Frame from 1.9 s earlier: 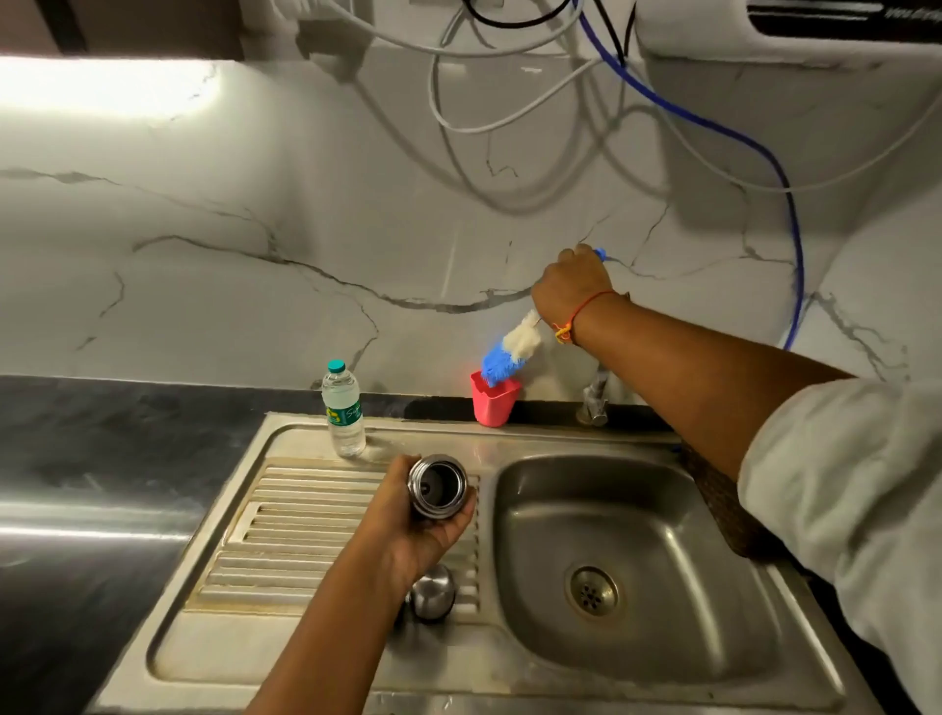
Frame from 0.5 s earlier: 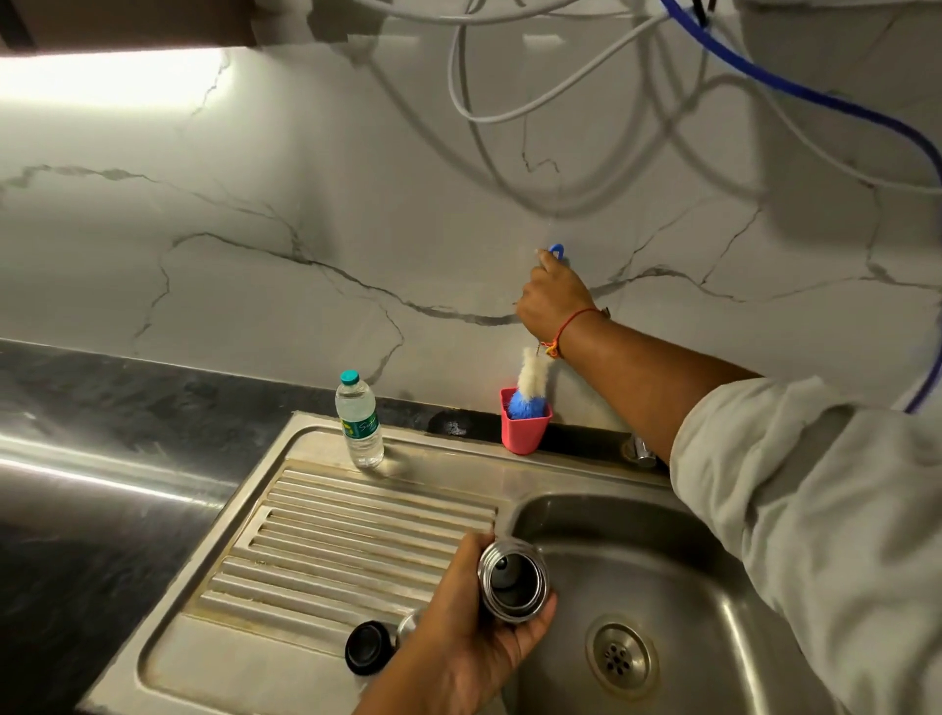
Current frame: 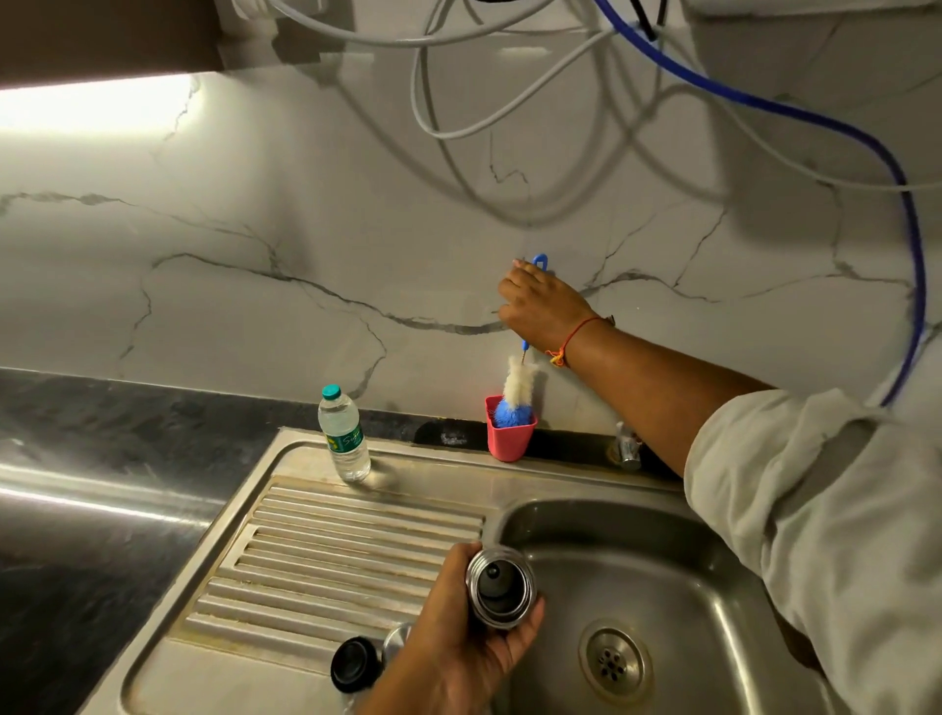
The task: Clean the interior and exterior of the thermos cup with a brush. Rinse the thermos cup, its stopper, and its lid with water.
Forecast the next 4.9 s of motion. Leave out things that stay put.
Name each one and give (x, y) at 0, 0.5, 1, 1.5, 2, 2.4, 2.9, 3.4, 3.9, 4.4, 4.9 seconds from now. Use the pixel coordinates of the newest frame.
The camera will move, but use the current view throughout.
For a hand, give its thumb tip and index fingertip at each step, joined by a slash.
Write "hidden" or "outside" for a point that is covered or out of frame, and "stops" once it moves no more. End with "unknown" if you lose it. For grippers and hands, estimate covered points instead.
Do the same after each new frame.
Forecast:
stainless steel thermos body: (499, 590) (514, 585) (560, 602) (690, 616) (702, 594) (682, 599) (675, 596) (692, 624) (664, 528) (652, 547) (647, 534)
left hand: (499, 545)/(526, 567) (513, 544)/(541, 561) (556, 550)/(585, 578) (654, 551)/(683, 624) (652, 485)/(637, 465) (651, 457)/(642, 442) (635, 456)/(635, 448) (689, 506)/(684, 516) (661, 495)/(676, 495) (618, 477)/(642, 489) (616, 488)/(637, 505)
right hand: (535, 313)/(529, 309) (544, 335)/(516, 326) (601, 531)/(565, 503) (682, 657)/(675, 559) (670, 559)/(692, 518) (650, 547)/(670, 521) (642, 535)/(659, 517) (658, 538)/(651, 531) (640, 551)/(671, 505) (625, 553)/(647, 499) (636, 520)/(664, 487)

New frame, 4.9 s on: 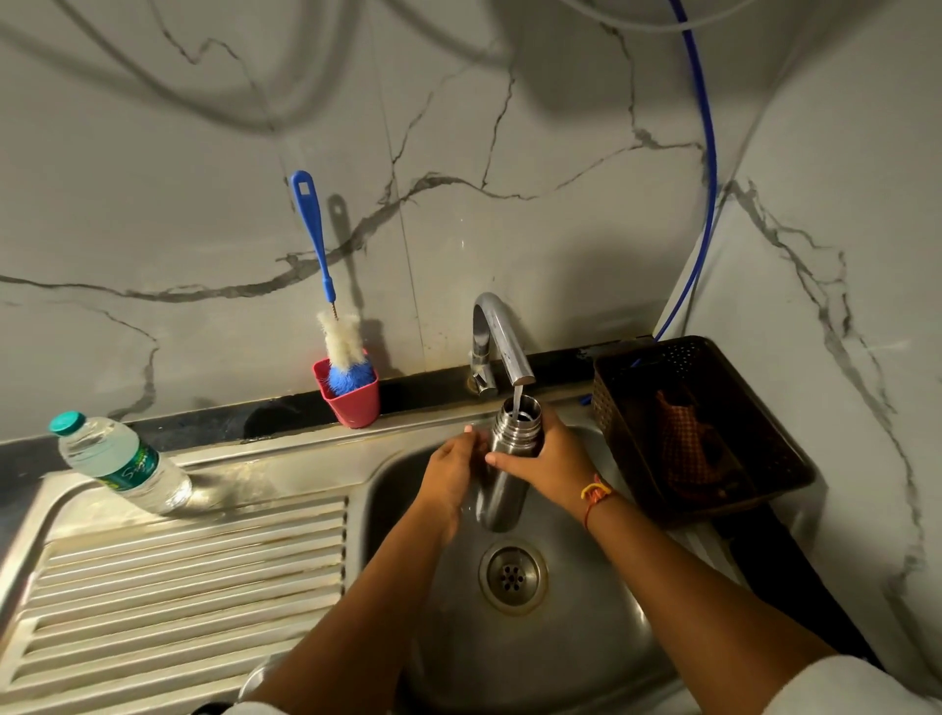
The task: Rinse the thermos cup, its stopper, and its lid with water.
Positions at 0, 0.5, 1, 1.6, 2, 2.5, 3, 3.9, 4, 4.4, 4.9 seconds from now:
stainless steel thermos body: (508, 466) (494, 506) (520, 472) (516, 466) (517, 459) (518, 481) (520, 439) (508, 469) (503, 465) (533, 443) (581, 430)
left hand: (470, 429)/(495, 438) (500, 466)/(501, 456) (504, 431)/(507, 434) (534, 418)/(502, 391) (546, 425)/(503, 400) (540, 411)/(522, 400) (509, 430)/(500, 406) (477, 491)/(487, 473) (470, 465)/(477, 446) (468, 415)/(473, 381) (473, 402)/(476, 391)
right hand: (494, 458)/(515, 413) (524, 439)/(515, 468) (538, 474)/(515, 486) (530, 439)/(508, 457) (494, 479)/(522, 439) (500, 494)/(494, 458) (494, 438)/(528, 405) (482, 472)/(509, 415) (477, 476)/(505, 419) (514, 467)/(561, 418) (582, 429)/(651, 395)

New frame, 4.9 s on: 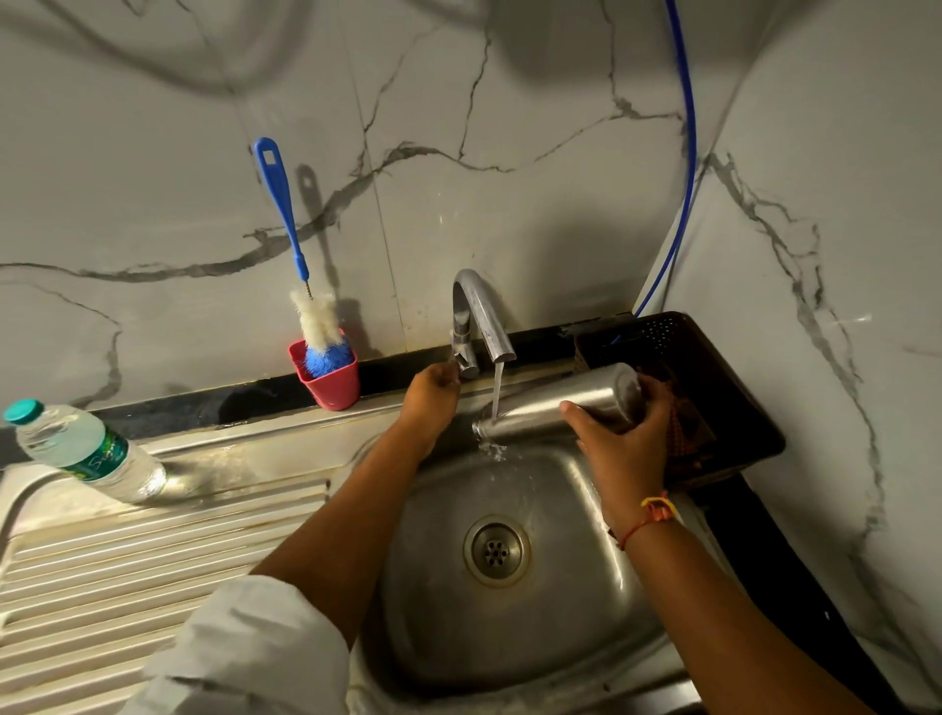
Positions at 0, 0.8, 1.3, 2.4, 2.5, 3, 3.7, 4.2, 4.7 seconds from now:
stainless steel thermos body: (562, 405) (543, 441) (540, 442) (307, 507) (239, 505) outside outside outside outside
steel thermos lid: (256, 673) (256, 673) (256, 673) (256, 673) (256, 673) (256, 673) (254, 683) (255, 678) (325, 620)
left hand: (455, 381)/(457, 370) (456, 408)/(460, 413) (462, 382)/(471, 345) (361, 534)/(329, 442) (293, 535)/(246, 455) outside outside outside outside
right hand: (563, 405)/(630, 370) (569, 450)/(614, 432) (521, 474)/(573, 412) (284, 514)/(334, 395) (233, 520)/(272, 417) outside/(204, 632) outside/(215, 651) (257, 703)/(234, 668) (312, 613)/(310, 600)

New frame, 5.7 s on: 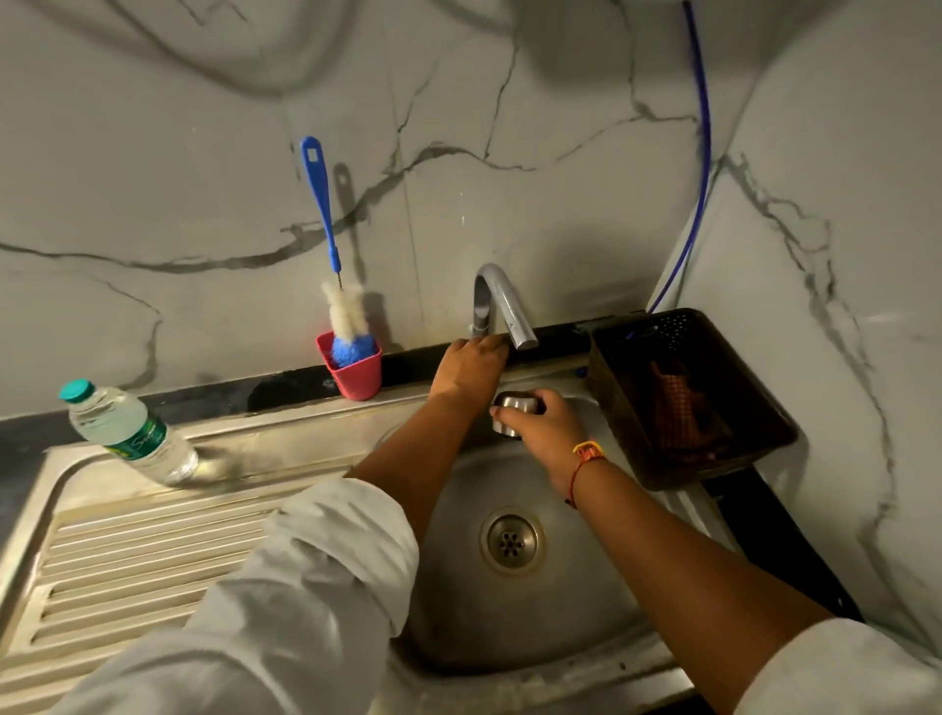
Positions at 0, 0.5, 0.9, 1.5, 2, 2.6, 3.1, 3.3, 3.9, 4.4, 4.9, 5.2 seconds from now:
steel thermos lid: (514, 413) (506, 408) (512, 413) (509, 413) (523, 401) (513, 418) (527, 416) (506, 420) (517, 475) (486, 540) outside outside
left hand: (488, 373)/(507, 338) (478, 377)/(493, 353) (520, 400)/(522, 395) (488, 383)/(508, 396) (526, 404)/(518, 391) (480, 379)/(477, 367) (484, 380)/(484, 338) (480, 386)/(487, 335) (460, 487)/(474, 459) (379, 586)/(378, 548) (236, 699)/(232, 647) (239, 701)/(228, 653)
right hand: (494, 405)/(518, 393) (492, 396)/(505, 385) (528, 389)/(505, 410) (496, 385)/(493, 399) (536, 387)/(506, 405) (497, 446)/(517, 401) (508, 441)/(528, 397) (494, 449)/(507, 407) (514, 507)/(515, 458) (473, 562)/(488, 510) outside/(290, 672) outside/(280, 693)

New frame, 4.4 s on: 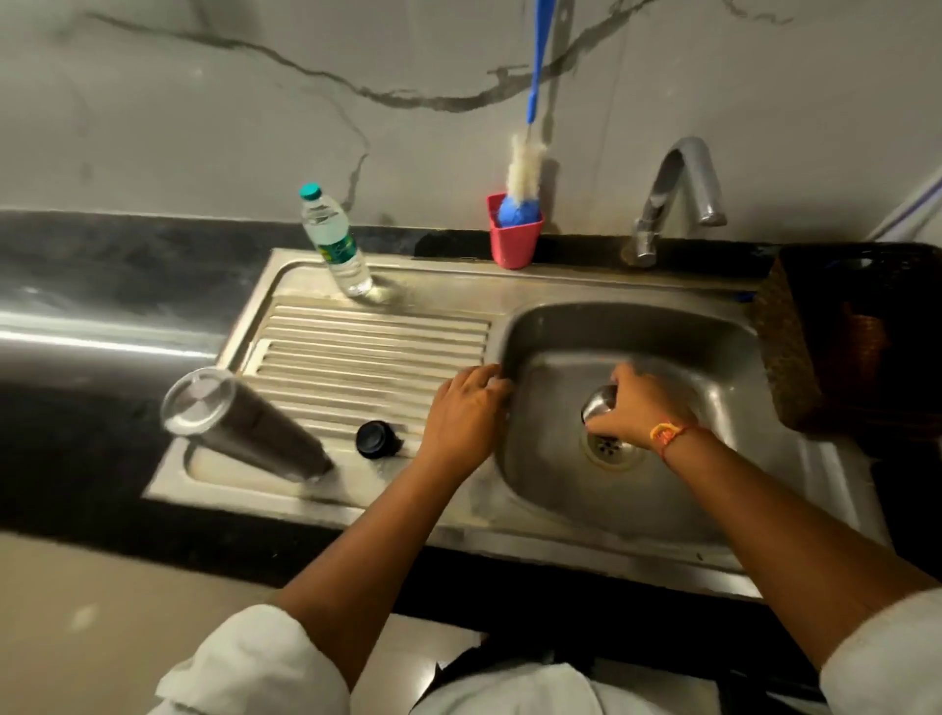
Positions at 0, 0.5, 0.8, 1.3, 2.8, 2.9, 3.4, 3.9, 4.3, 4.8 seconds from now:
steel thermos lid: (601, 407) (422, 467) (413, 480) stops
black thermos stopper: (377, 439) (384, 439) (383, 439) (468, 373) (670, 298) (674, 302) (678, 305) (690, 303) (675, 320) (680, 329)
left hand: (498, 412)/(503, 385) (378, 452)/(379, 419) (379, 454)/(376, 421) (473, 385)/(459, 364) (658, 267)/(667, 256) (673, 276)/(681, 282) (675, 289)/(683, 286) (665, 310)/(669, 303) (647, 306)/(652, 308) (660, 322)/(660, 310)
right hand: (582, 422)/(608, 386) (421, 504)/(421, 443) (415, 516)/(411, 456) (483, 371)/(490, 353) (685, 281)/(656, 290) (684, 286)/(656, 291) (698, 284)/(666, 295) (672, 306)/(691, 283) (661, 322)/(676, 299) (661, 345)/(689, 316)

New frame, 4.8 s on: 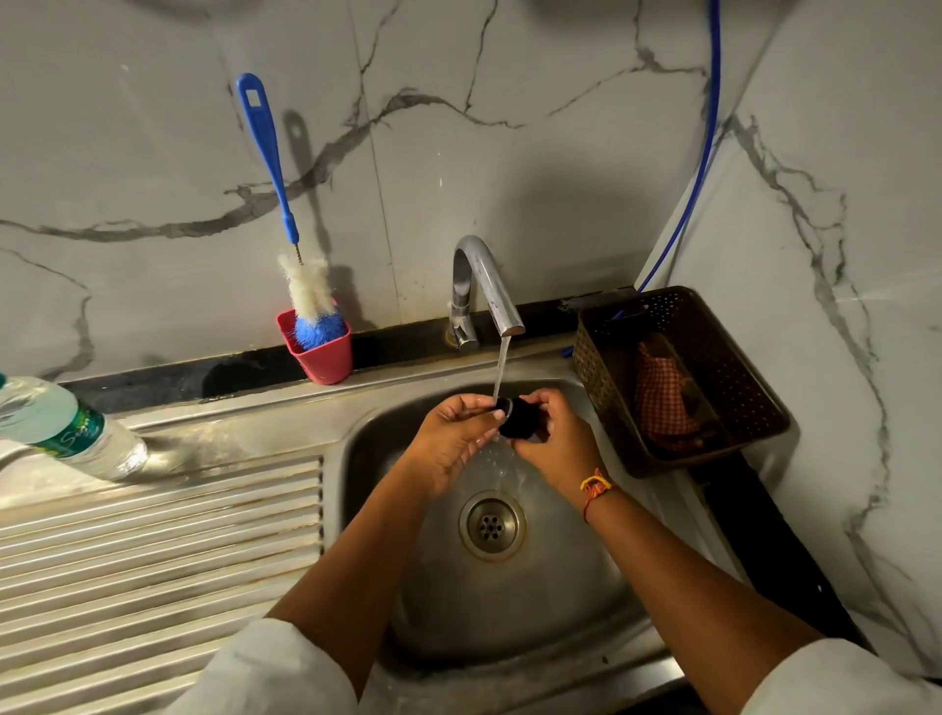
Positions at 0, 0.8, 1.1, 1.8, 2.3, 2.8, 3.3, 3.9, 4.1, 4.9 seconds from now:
black thermos stopper: (520, 419) (514, 406) (491, 413) (505, 405) (525, 421) (538, 470) (528, 515) (457, 567) (322, 668) outside
left hand: (499, 418)/(496, 404) (459, 406)/(471, 398) (451, 356)/(441, 328) (450, 344)/(454, 327) (470, 371)/(466, 336) (471, 499)/(480, 469) (454, 573)/(457, 513) (370, 628)/(369, 579) (235, 652)/(253, 613) (155, 645)/(178, 602)
right hand: (507, 439)/(524, 402) (500, 425)/(515, 381) (479, 437)/(490, 387) (511, 397)/(513, 393) (505, 421)/(518, 399) (524, 501)/(532, 461) (514, 550)/(527, 515) (438, 598)/(445, 555) (306, 711)/(306, 637) outside/(179, 682)

